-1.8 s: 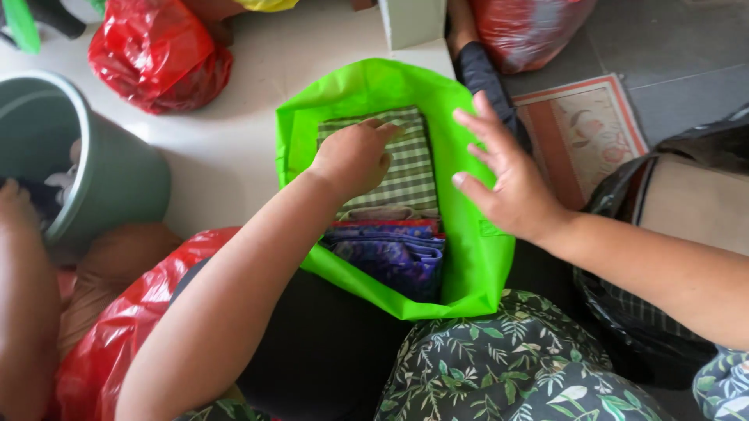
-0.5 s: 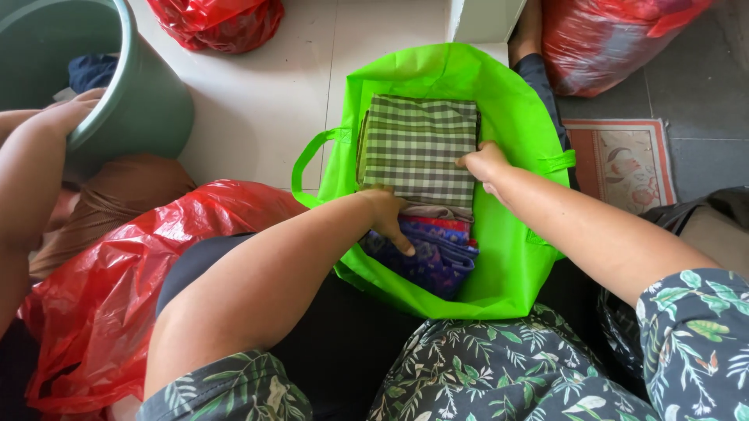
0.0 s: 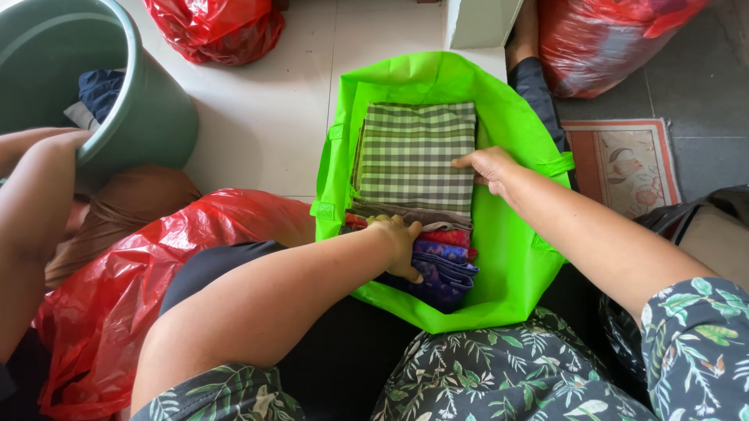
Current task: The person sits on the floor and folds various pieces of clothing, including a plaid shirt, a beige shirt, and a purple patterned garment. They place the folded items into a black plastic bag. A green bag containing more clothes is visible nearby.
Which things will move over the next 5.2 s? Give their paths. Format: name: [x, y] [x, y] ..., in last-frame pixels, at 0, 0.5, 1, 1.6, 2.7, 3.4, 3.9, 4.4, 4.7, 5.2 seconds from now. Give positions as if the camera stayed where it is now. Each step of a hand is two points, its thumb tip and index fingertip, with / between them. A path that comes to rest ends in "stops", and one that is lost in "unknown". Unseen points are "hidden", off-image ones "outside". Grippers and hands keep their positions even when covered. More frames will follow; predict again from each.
folded plaid shirt: [417, 158] [409, 153] [456, 133] [430, 157] [456, 195] [455, 214] [462, 214] [449, 217] stops
stack of folded purple, red and beige garments: [427, 260] [427, 262] [362, 256] stops
left hand: [425, 281]/[411, 228] [421, 275]/[407, 216] [462, 128]/[430, 106] [392, 106]/[406, 118] [383, 130]/[408, 137] [416, 175]/[393, 168] [495, 235]/[477, 216] [500, 241]/[478, 233] [492, 234]/[475, 237] [486, 234]/[484, 233]
right hand: [455, 168]/[473, 156] [430, 178]/[432, 146] [455, 177]/[451, 130] [522, 136]/[515, 135] [567, 169]/[509, 146] [519, 200]/[491, 197] [525, 191]/[479, 201] [516, 189]/[467, 219] [518, 196]/[471, 190] [518, 196]/[471, 197]

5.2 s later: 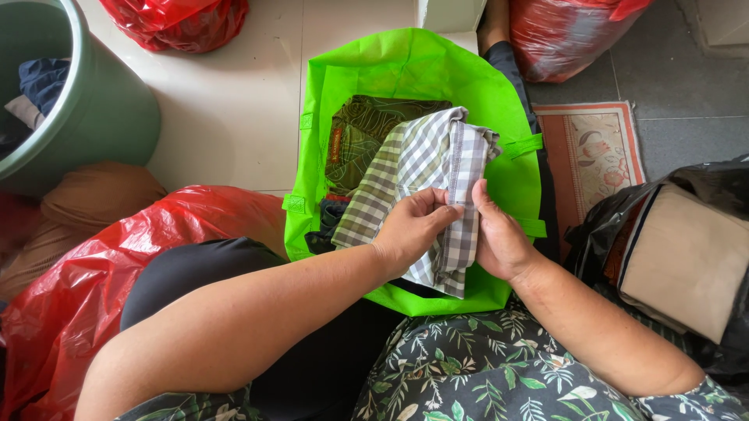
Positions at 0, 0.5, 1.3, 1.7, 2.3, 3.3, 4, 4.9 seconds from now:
folded plaid shirt: [421, 185] [421, 185] [419, 186] [422, 189] [425, 200] stops
left hand: [459, 210]/[457, 210] [448, 219]/[462, 192] [452, 213]/[451, 207] [455, 212]/[457, 203] [460, 223]/[461, 219] [446, 216]/[455, 212] [453, 205]/[445, 204] [459, 204]/[447, 201]
right hand: [488, 172]/[444, 177] [492, 171]/[440, 182] [472, 190]/[442, 186] [473, 207]/[470, 188] [469, 228]/[484, 215] [461, 226]/[472, 219] [448, 216]/[462, 211] [461, 211]/[478, 207]

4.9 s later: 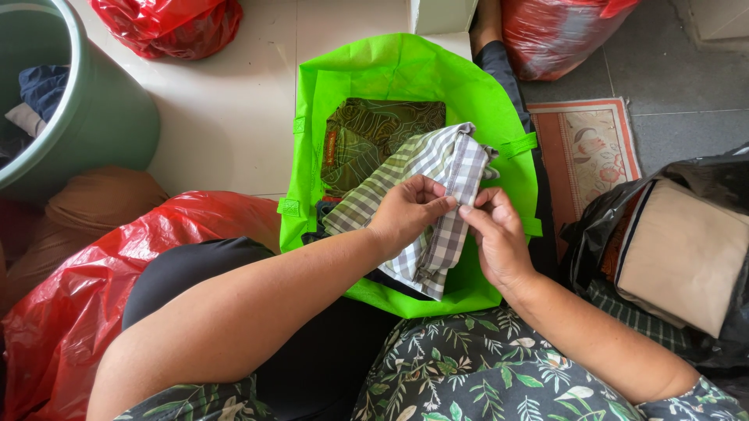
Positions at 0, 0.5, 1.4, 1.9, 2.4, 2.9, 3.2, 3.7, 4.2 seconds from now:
left hand: [457, 200]/[446, 197] [462, 217]/[454, 212] [454, 215]/[451, 215] [461, 226]/[451, 219] [462, 219]/[451, 220] [463, 219]/[450, 216] [457, 215]/[444, 203] [460, 218]/[444, 202] [464, 221]/[448, 203]
right hand: [459, 207]/[476, 203] [465, 216]/[477, 208] [471, 216]/[470, 207] [465, 218]/[474, 210] [464, 216]/[473, 208] [459, 221]/[472, 207] [457, 222]/[470, 206] [462, 227]/[472, 208] [466, 229]/[473, 209]

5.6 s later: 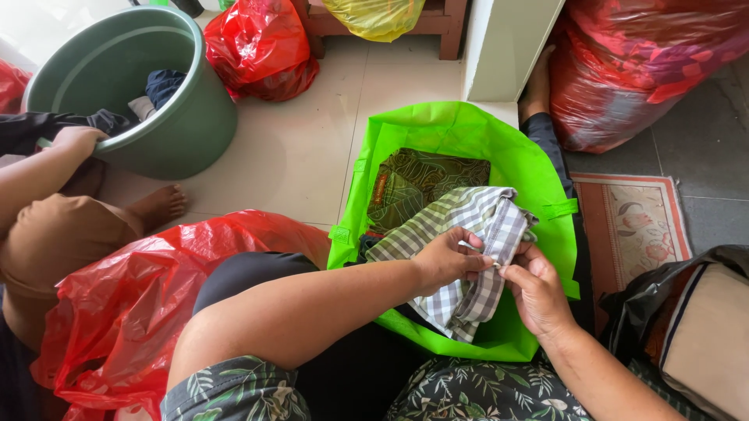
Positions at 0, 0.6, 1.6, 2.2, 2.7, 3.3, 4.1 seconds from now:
folded plaid shirt: [456, 243] [458, 242] [457, 241] [454, 239] [452, 233] [462, 254] [489, 205]
left hand: [491, 261]/[477, 246] [491, 268]/[482, 246] [486, 268]/[482, 241] [482, 263]/[473, 235] [489, 253]/[479, 247] [448, 271]/[437, 225] [521, 241]/[471, 173]
right hand: [498, 274]/[508, 252] [497, 270]/[510, 251] [495, 259]/[506, 245] [499, 251]/[500, 244] [499, 257]/[499, 243] [514, 233]/[503, 230] [543, 191]/[479, 168]

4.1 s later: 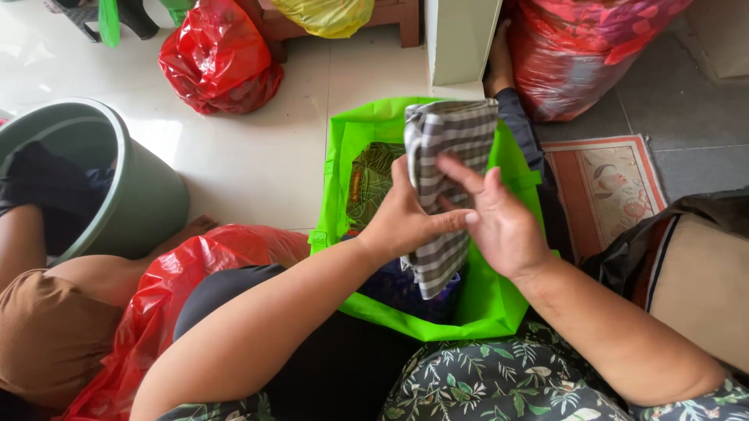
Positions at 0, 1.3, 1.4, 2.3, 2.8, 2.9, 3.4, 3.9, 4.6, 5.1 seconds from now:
folded plaid shirt: [448, 187] outside outside outside outside outside outside [719, 317] [675, 245] [675, 245]
bright green tote bag: [427, 220] [427, 220] [427, 220] [427, 220] [427, 220] [427, 220] [427, 220] [427, 220] [425, 213] [435, 190]
left hand: [482, 218]/[429, 158] outside outside [684, 269]/[677, 241] [719, 232]/[745, 224] [683, 224]/[700, 214] [696, 225]/[717, 212] [693, 258]/[712, 243] [470, 190]/[492, 178] [391, 180]/[401, 171]
right hand: [493, 166]/[434, 153] outside outside outside [701, 257]/[723, 237] [686, 259]/[709, 238] [661, 257]/[689, 227] [642, 271]/[679, 246] [510, 21]/[486, 20] [413, 212]/[422, 177]

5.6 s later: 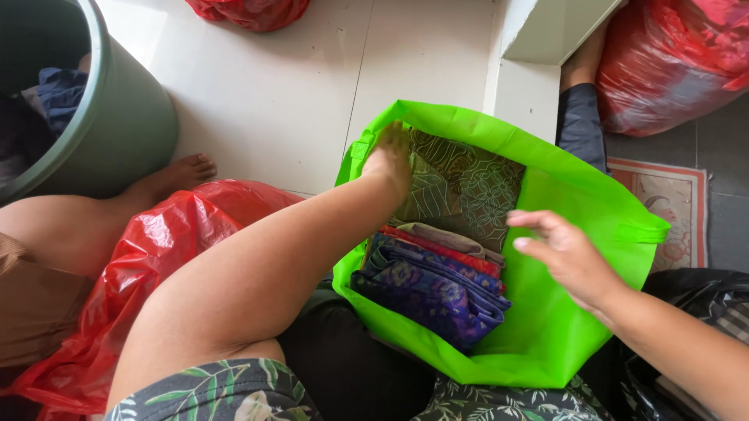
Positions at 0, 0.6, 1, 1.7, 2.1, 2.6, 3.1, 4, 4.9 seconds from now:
stack of folded purple, red and beige garments: [431, 287] [434, 290] [430, 309] [448, 318] [450, 307] [450, 299] [462, 200] [465, 179] [466, 178]
left hand: [398, 190]/[404, 155] [437, 277]/[413, 225] [378, 335]/[402, 257] [378, 312]/[401, 273] [395, 307]/[403, 262] [421, 297]/[413, 258] [448, 158]/[442, 128] [428, 231]/[460, 151] [395, 351]/[377, 313]
right hand: [521, 247]/[510, 227] [446, 248]/[458, 253] [445, 358]/[447, 278] [447, 269]/[446, 256] [482, 341]/[467, 266] [512, 318]/[494, 252] [526, 153]/[535, 136] [473, 169]/[479, 140] [454, 308]/[457, 270]

